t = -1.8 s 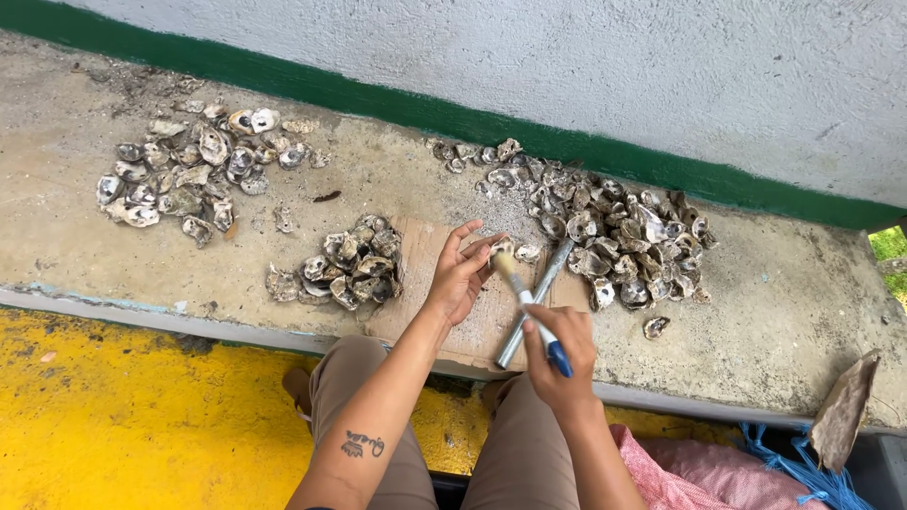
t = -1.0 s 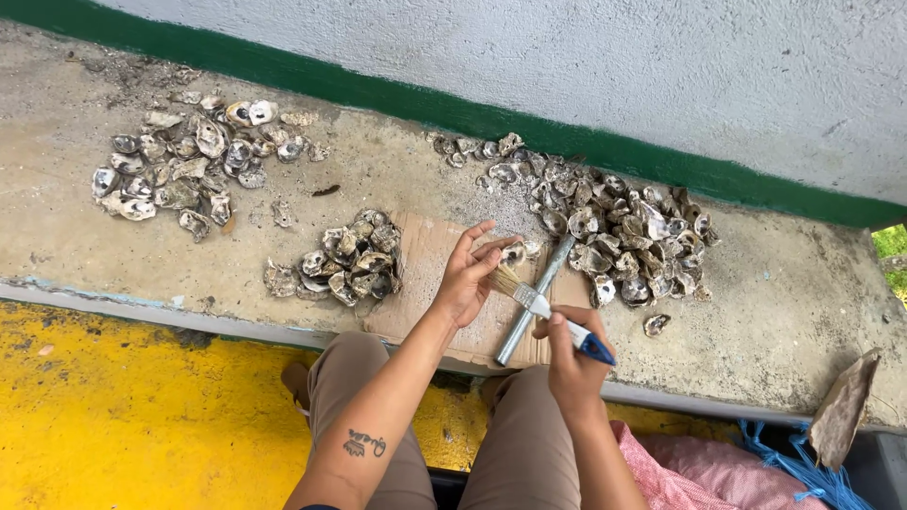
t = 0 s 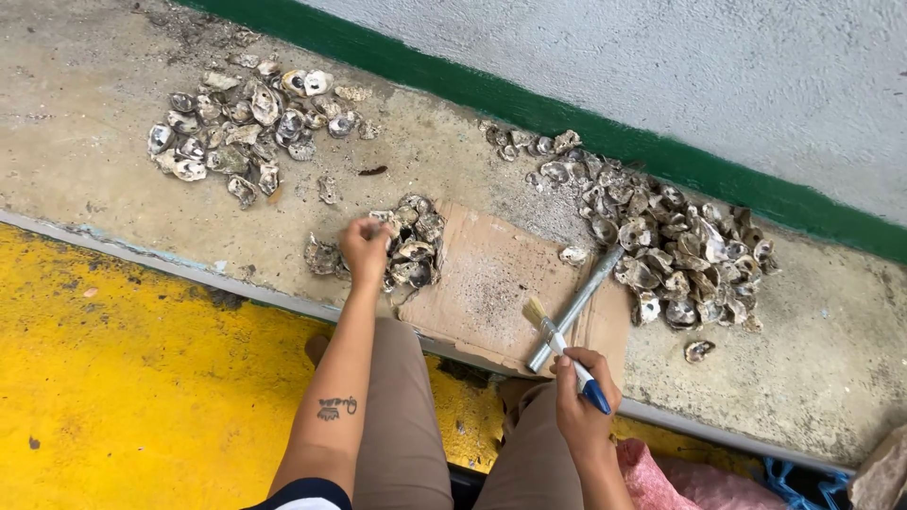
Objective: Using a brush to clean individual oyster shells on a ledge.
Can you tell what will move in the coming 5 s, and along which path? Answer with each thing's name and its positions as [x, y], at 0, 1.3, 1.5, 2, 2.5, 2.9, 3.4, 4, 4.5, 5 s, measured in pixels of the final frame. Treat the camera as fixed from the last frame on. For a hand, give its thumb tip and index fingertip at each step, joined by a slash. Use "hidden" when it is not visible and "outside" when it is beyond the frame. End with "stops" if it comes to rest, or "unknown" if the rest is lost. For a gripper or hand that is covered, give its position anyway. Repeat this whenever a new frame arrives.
paintbrush with blue and white handle: [564, 354] [545, 368] [563, 355] [584, 306] [574, 331] [571, 338] [623, 327] [622, 308] [596, 331] [563, 337]
grey oyster shell: [300, 149] [302, 151] [348, 156] [534, 263] [547, 283] [561, 275] [556, 282] [556, 276] [566, 285] [554, 285]
left hand: [383, 223]/[372, 220] [308, 173]/[296, 157] [356, 177]/[350, 168] [504, 271]/[502, 260] [516, 278]/[516, 267] [524, 279]/[524, 268] [519, 274]/[519, 269] [520, 276]/[521, 265] [521, 275]/[525, 247] [504, 257]/[528, 268]
right hand: [567, 357]/[568, 352] [564, 377]/[567, 377] [574, 361]/[575, 357] [567, 325]/[564, 316] [576, 341]/[575, 328] [575, 350]/[572, 340] [608, 340]/[603, 330] [601, 327]/[598, 319] [591, 342]/[592, 330] [562, 353]/[560, 345]

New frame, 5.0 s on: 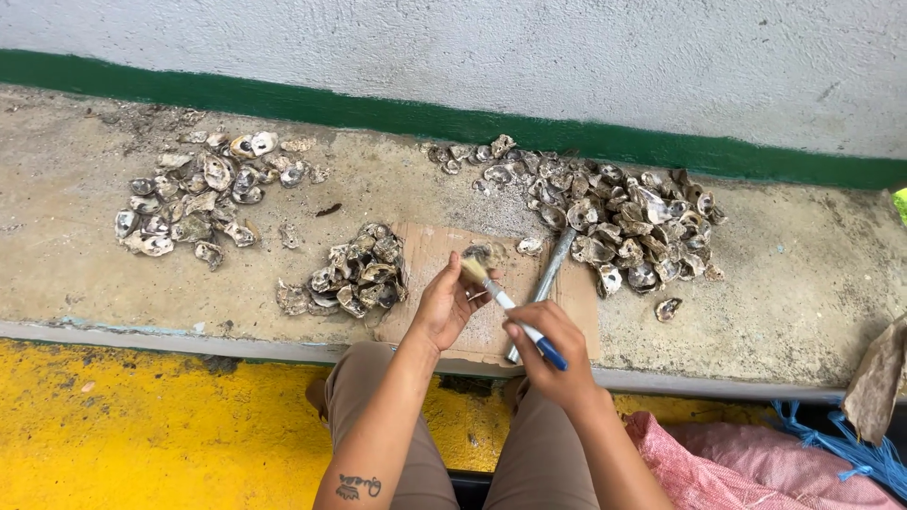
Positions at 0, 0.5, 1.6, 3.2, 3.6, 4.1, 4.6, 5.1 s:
paintbrush with blue and white handle: [513, 312] [542, 288] [520, 276] [542, 359] [544, 322] [508, 276] [529, 254] [500, 259]
grey oyster shell: [478, 261] [484, 259] [459, 266] hidden hidden hidden hidden hidden
long grey and white oyster shell: [292, 173] [292, 173] [292, 173] [299, 158] [355, 169] [455, 214] [464, 226] [468, 220]
left hand: [455, 256]/[482, 262] [458, 261]/[480, 262] [442, 266]/[463, 265] [308, 184]/[286, 160] [376, 194]/[356, 171] [472, 247]/[457, 214] [480, 255]/[466, 222] [479, 243]/[468, 214]
right hand: [515, 326]/[512, 320] [521, 310]/[522, 305] [517, 286]/[514, 274] [559, 362]/[551, 362] [554, 332]/[556, 325] [508, 292]/[503, 283] [518, 271]/[520, 258] [490, 276]/[490, 258]

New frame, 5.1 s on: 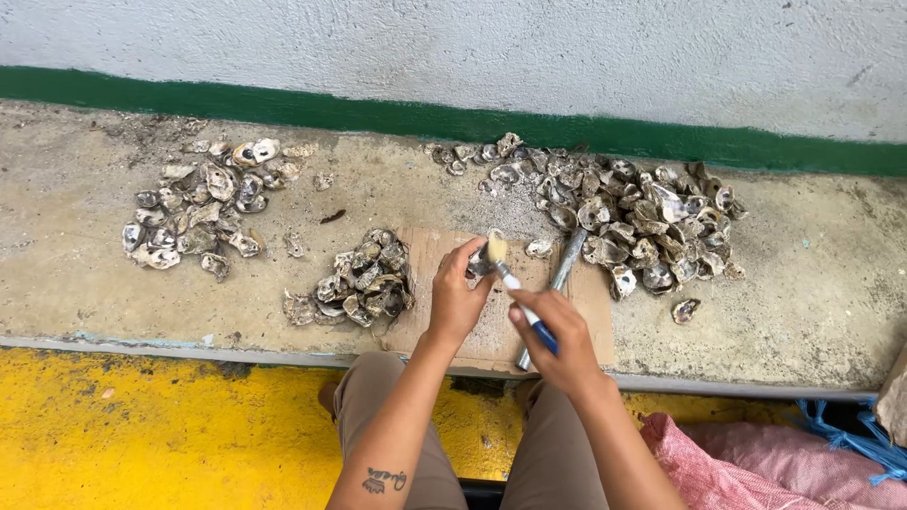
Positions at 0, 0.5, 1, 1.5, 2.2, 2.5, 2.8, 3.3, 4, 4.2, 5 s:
paintbrush with blue and white handle: [520, 296] [543, 298] [537, 299] [566, 284] [546, 289] [540, 286] [535, 282] [545, 284] [527, 284] [566, 269] [530, 285]
long grey and white oyster shell: [485, 256] [497, 253] [503, 256] [507, 254] [505, 257] [501, 258] [495, 259] [486, 263] [479, 263] [470, 254] [481, 255]
left hand: [497, 272]/[484, 241] [508, 273]/[495, 239] [510, 276]/[500, 243] [510, 272]/[508, 243] [508, 271]/[506, 241] [511, 272]/[506, 242] [510, 269]/[498, 237] [502, 273]/[489, 242] [496, 270]/[482, 242] [490, 262]/[472, 238] [468, 249]/[483, 239]
right hand: [510, 316]/[509, 296] [534, 314]/[533, 302] [531, 318]/[530, 298] [552, 299]/[554, 279] [539, 300]/[543, 284] [536, 299]/[539, 282] [531, 295]/[533, 280] [528, 302]/[532, 282] [523, 300]/[525, 281] [561, 283]/[561, 262] [539, 302]/[536, 286]

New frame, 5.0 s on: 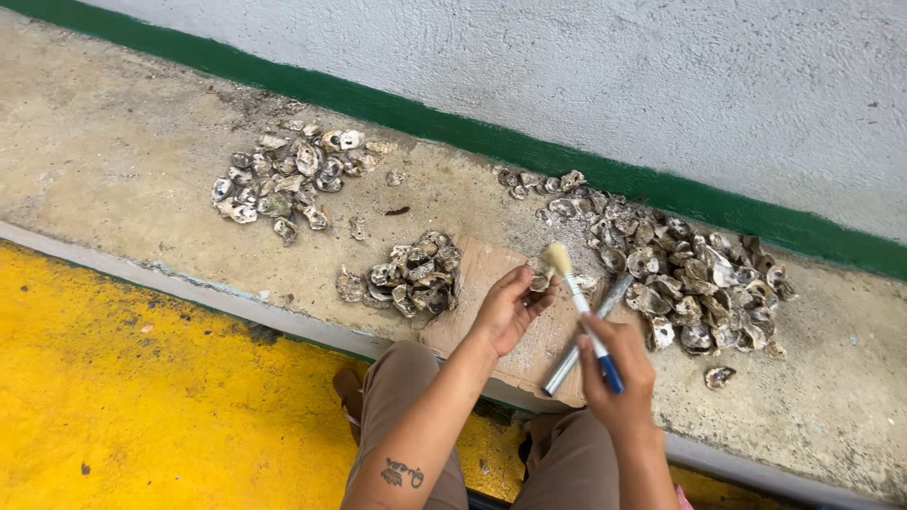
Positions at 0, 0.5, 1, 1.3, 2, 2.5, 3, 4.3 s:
paintbrush with blue and white handle: [584, 315] [636, 313] [613, 305] [593, 316] [600, 336] [619, 318] [599, 311] [611, 320]
long grey and white oyster shell: [543, 276] [544, 275] [553, 273] [535, 247] [547, 250] [560, 254] [559, 265] [558, 262]
left hand: [526, 271]/[541, 266] [530, 275]/[544, 270] [536, 268]/[548, 266] [519, 256]/[525, 254] [531, 254]/[536, 258] [545, 267]/[550, 264] [553, 274]/[555, 274] [553, 280]/[553, 253]
right hand: [589, 333]/[589, 317] [631, 323]/[632, 312] [600, 337]/[607, 311] [581, 345]/[586, 317] [595, 348]/[596, 329] [619, 338]/[615, 322] [598, 329]/[597, 314] [618, 340]/[615, 322]

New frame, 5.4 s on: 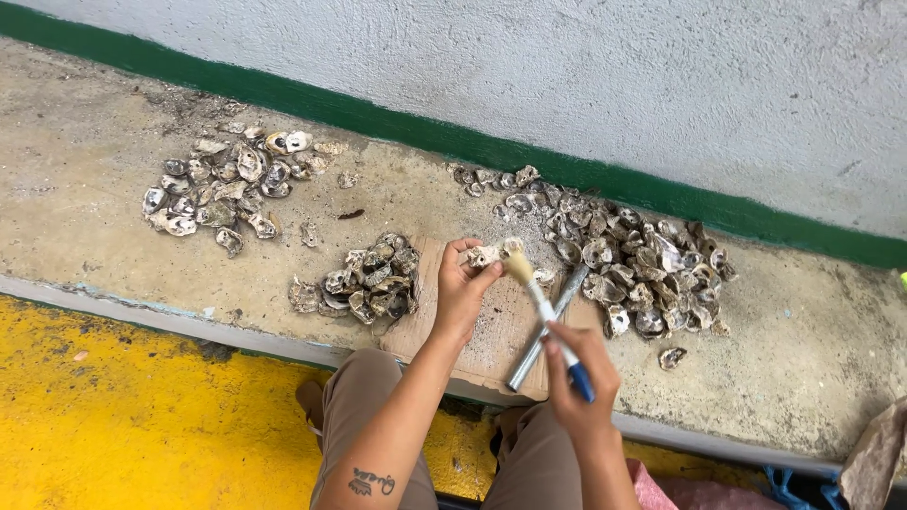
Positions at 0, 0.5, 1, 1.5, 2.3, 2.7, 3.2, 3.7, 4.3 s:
paintbrush with blue and white handle: [550, 323] [596, 300] [563, 321] [575, 309] [583, 309] [569, 312] [542, 322] [569, 308] [576, 326]
long grey and white oyster shell: [490, 254] [504, 259] [500, 265] [505, 263] [497, 257] [497, 254] [505, 258] [505, 275] [468, 268]
left hand: [498, 263]/[483, 243] [506, 272]/[494, 247] [501, 274]/[493, 258] [498, 276]/[491, 264] [501, 270]/[487, 256] [502, 268]/[489, 241] [478, 256]/[503, 282] [482, 264]/[506, 283] [454, 266]/[467, 289]
right hand: [555, 338]/[552, 325] [587, 320]/[589, 303] [574, 340]/[568, 319] [581, 324]/[580, 311] [580, 325]/[580, 314] [582, 329]/[578, 315] [553, 340]/[547, 332] [563, 324]/[565, 316] [564, 318]/[565, 313]

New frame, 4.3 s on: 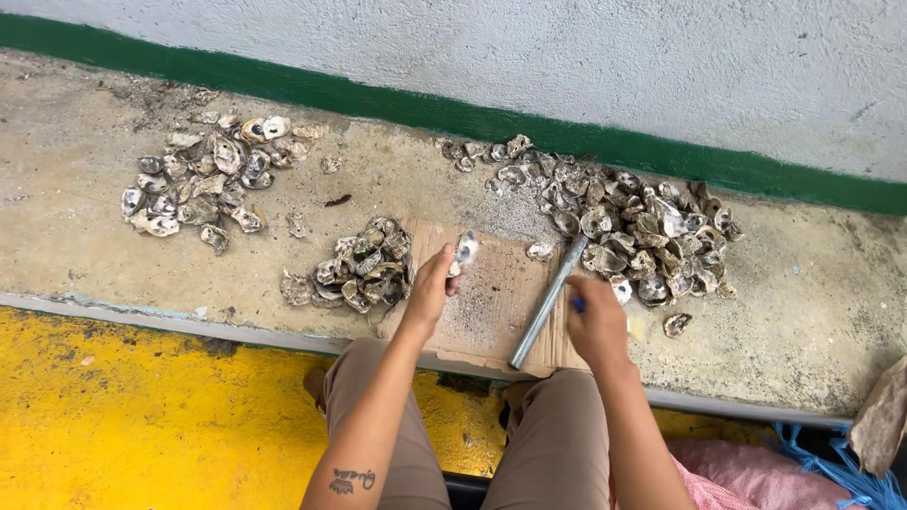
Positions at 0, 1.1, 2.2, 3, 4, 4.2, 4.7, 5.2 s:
paintbrush with blue and white handle: [578, 305] [718, 369] [730, 408] [583, 321] [569, 323] [549, 322] [545, 335] [567, 331]
grey metal pipe: [548, 302] [717, 318] [691, 346] stops
long grey and white oyster shell: [462, 254] [362, 247] [369, 246] stops
small white oyster shell: [540, 251] [540, 251] [544, 255] [515, 287] [517, 278] [511, 277] [517, 272] [503, 269]
left hand: [449, 251]/[464, 273] [367, 253]/[344, 252] [534, 275]/[531, 257] [506, 298]/[499, 289] [504, 284]/[497, 279] [503, 283]/[495, 278] [502, 280]/[494, 276] [490, 274]/[491, 264]
right hand: [566, 297]/[566, 291] [702, 319]/[709, 330] [728, 352]/[724, 368] [594, 334]/[580, 324] [559, 339]/[560, 329] [546, 341]/[547, 330] [545, 343]/[547, 337] [555, 351]/[559, 341]

